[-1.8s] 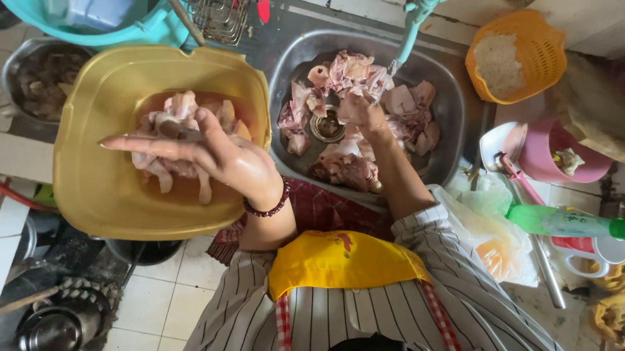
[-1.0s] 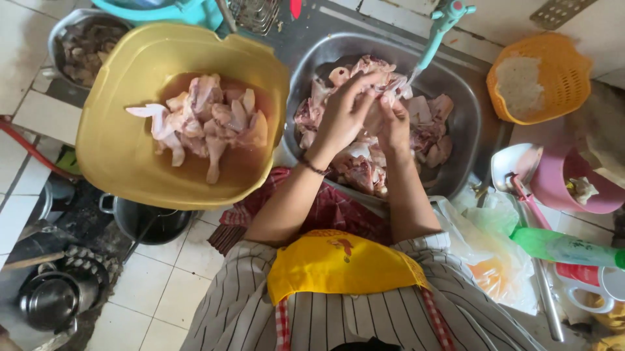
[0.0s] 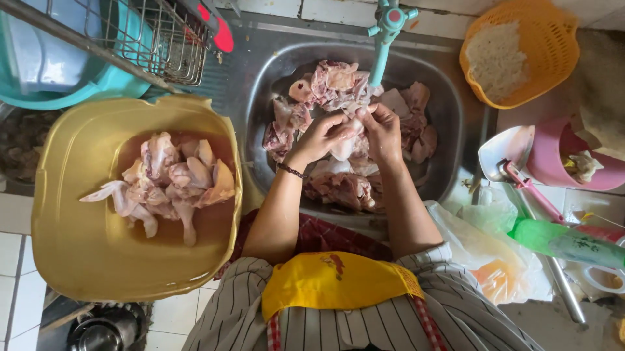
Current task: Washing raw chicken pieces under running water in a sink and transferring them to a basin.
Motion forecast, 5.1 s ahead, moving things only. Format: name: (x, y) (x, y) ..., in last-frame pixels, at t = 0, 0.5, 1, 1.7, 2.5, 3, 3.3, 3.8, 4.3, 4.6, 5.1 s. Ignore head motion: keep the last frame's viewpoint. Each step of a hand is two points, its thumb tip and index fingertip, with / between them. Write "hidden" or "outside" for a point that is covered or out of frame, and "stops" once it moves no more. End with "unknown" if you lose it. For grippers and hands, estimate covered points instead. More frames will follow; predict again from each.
pale chicken piece with skin: (346, 139) (352, 144) (357, 112) (347, 121) (333, 115) (326, 110) (341, 115) (342, 130) (304, 91) (169, 135) (162, 148)
large bony chicken piece: (337, 188) (337, 188) (337, 188) (337, 188) (337, 188) (337, 188) (337, 188) (337, 188) (337, 188) (337, 188) (333, 172)
left hand: (354, 132)/(346, 135) (358, 128)/(357, 122) (352, 114)/(349, 120) (341, 112)/(348, 113) (320, 96)/(333, 104) (309, 90)/(319, 102) (334, 100)/(340, 94) (340, 111)/(345, 127) (291, 84)/(306, 86) (171, 153)/(173, 94) (297, 81)/(309, 76)
right hand: (358, 109)/(360, 115) (372, 101)/(362, 111) (367, 115)/(373, 103) (361, 108)/(361, 99) (351, 106)/(346, 108) (354, 108)/(350, 99) (353, 108)/(348, 101) (362, 103)/(356, 115) (355, 119)/(352, 117) (352, 136)/(356, 135) (333, 157)/(334, 155)

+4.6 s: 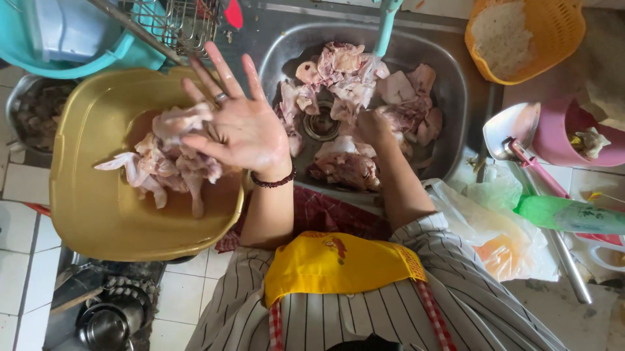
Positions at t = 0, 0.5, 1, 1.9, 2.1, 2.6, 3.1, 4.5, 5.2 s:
pale chicken piece with skin: (181, 122) (175, 135) stops
large bony chicken piece: (341, 168) (341, 159) (368, 98) (366, 117) (363, 114) (354, 110) (354, 108) (347, 108) (364, 103)
left hand: (183, 140)/(184, 81) (306, 69)/(317, 64) (354, 107)/(358, 109) (352, 119)/(352, 112) (350, 120)/(350, 113) (347, 94)/(345, 83) (359, 107)/(352, 99) (349, 119)/(342, 80) (358, 106)/(356, 106)
right hand: (361, 126)/(365, 126) (342, 148)/(343, 145) (351, 101)/(354, 85) (365, 90)/(359, 95) (352, 101)/(352, 96) (354, 100)/(355, 97) (367, 95)/(367, 99) (349, 104)/(355, 99) (361, 102)/(352, 82)

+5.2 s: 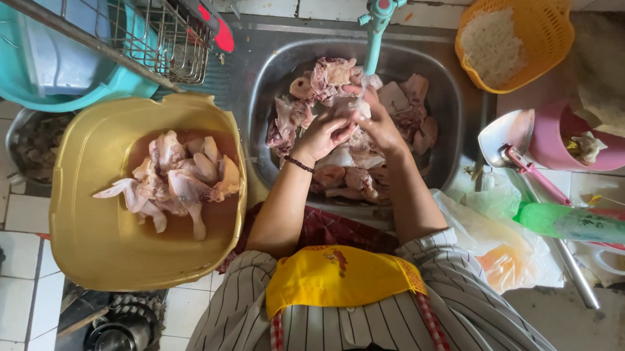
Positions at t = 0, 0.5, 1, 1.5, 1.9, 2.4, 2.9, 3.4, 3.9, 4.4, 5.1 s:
large bony chicken piece: (350, 109) (347, 115) (380, 88) (318, 73) (146, 183) stops
chicken piece with loose skin: (292, 111) (292, 111) (292, 111) (294, 99) (324, 102) (366, 95) (354, 108) (355, 119) (351, 130) stops
left hand: (349, 112)/(348, 113) (347, 107)/(343, 109) (342, 134)/(339, 138) (314, 95)/(308, 91) (336, 99)/(324, 86) (360, 114)/(361, 90) (350, 115)/(356, 100) (351, 135)/(352, 109) (351, 127)/(352, 121) (351, 152)/(357, 125) (353, 156)/(357, 102)
right hand: (351, 108)/(342, 90) (361, 100)/(359, 105) (371, 90)/(380, 84) (311, 84)/(315, 71) (335, 71)/(332, 67) (365, 97)/(370, 92) (347, 111)/(349, 110) (352, 108)/(358, 106) (355, 115)/(358, 115) (357, 112)/(361, 105) (351, 126)/(353, 131)

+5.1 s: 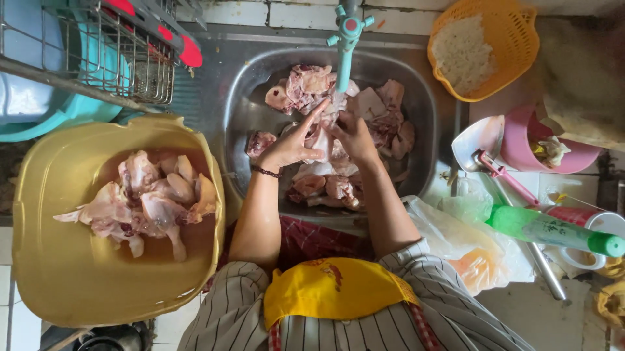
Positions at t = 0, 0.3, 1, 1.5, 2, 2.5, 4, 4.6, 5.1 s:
chicken piece with loose skin: (323, 132) (327, 126) (324, 107) (325, 111) (323, 114) (329, 116) (327, 112) (147, 128) (122, 188)
chicken thigh with white skin: (261, 145) (261, 145) (261, 145) (261, 145) (261, 145) (261, 145) (261, 145) (274, 121) (329, 116)
left hand: (328, 158)/(329, 103) (319, 152)/(316, 110) (334, 131)/(321, 97) (329, 140)/(312, 99) (322, 141)/(315, 100) (322, 149)/(320, 106) (318, 129)/(308, 104) (276, 92)/(275, 99) (336, 133)/(328, 95)
right hand: (324, 127)/(327, 132) (329, 107)/(329, 110) (335, 99)/(340, 102) (339, 100)/(336, 98) (337, 100)/(333, 97) (345, 93)/(346, 94) (322, 119)/(334, 111) (242, 86)/(233, 60) (350, 89)/(343, 102)

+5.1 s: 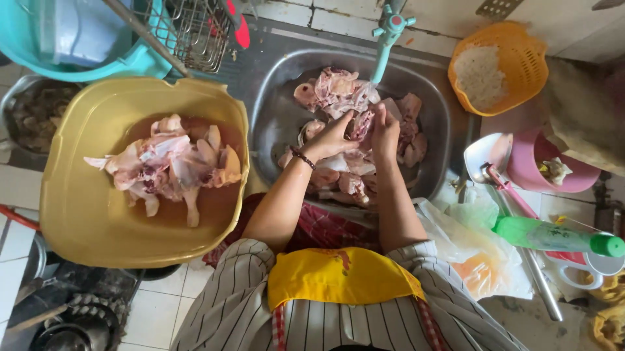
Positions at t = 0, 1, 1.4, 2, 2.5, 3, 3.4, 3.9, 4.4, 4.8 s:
chicken thigh with white skin: (362, 125) (345, 128) (339, 135) (338, 130) (348, 123) (343, 132) (347, 125) (354, 129) (352, 133) (347, 137)
left hand: (359, 145)/(355, 111) (344, 110)/(339, 103) (338, 115)/(342, 122) (332, 129)/(333, 125) (353, 138)/(347, 114) (337, 121)/(337, 137) (351, 122)/(343, 110) (355, 142)/(351, 124) (347, 123)/(346, 121) (354, 126)/(347, 126)
right hand: (377, 108)/(368, 119) (358, 119)/(356, 123) (344, 131)/(342, 125) (338, 178)/(338, 161) (358, 116)/(359, 115) (344, 137)/(347, 110) (357, 118)/(351, 115) (371, 112)/(358, 113) (371, 112)/(358, 119) (351, 118)/(345, 126)

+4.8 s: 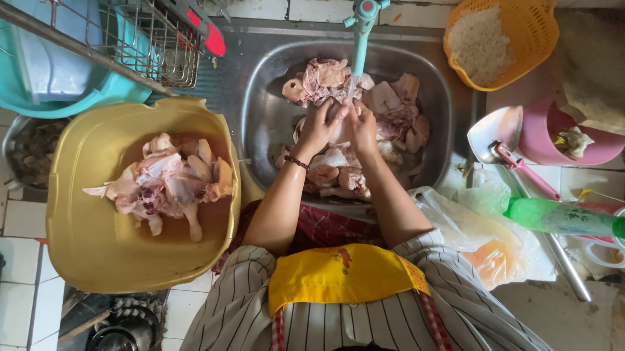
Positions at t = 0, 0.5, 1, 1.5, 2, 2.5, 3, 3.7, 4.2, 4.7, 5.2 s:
chicken thigh with white skin: (340, 123) (338, 130) (328, 119) (217, 120) (157, 205) stops
small pink chicken piece: (282, 158) (283, 151) (283, 144) (283, 138) (344, 115) (338, 113) (340, 113) (328, 131) (332, 128) (340, 123) (325, 121)
left hand: (346, 111)/(340, 111) (337, 118)/(340, 114) (321, 106)/(320, 102) (306, 135)/(304, 135) (345, 105)/(345, 113) (332, 108)/(336, 101) (335, 112)/(335, 106) (337, 116)/(338, 123) (329, 109)/(335, 119) (336, 130)/(333, 116) (326, 104)/(326, 114)
right hand: (343, 102)/(339, 112) (347, 105)/(340, 112) (341, 109)/(337, 114) (272, 110)/(249, 85) (343, 97)/(341, 97) (336, 116)/(340, 102) (330, 111)/(334, 115) (340, 117)/(338, 95) (343, 116)/(346, 121) (351, 99)/(346, 104) (345, 112)/(340, 92)

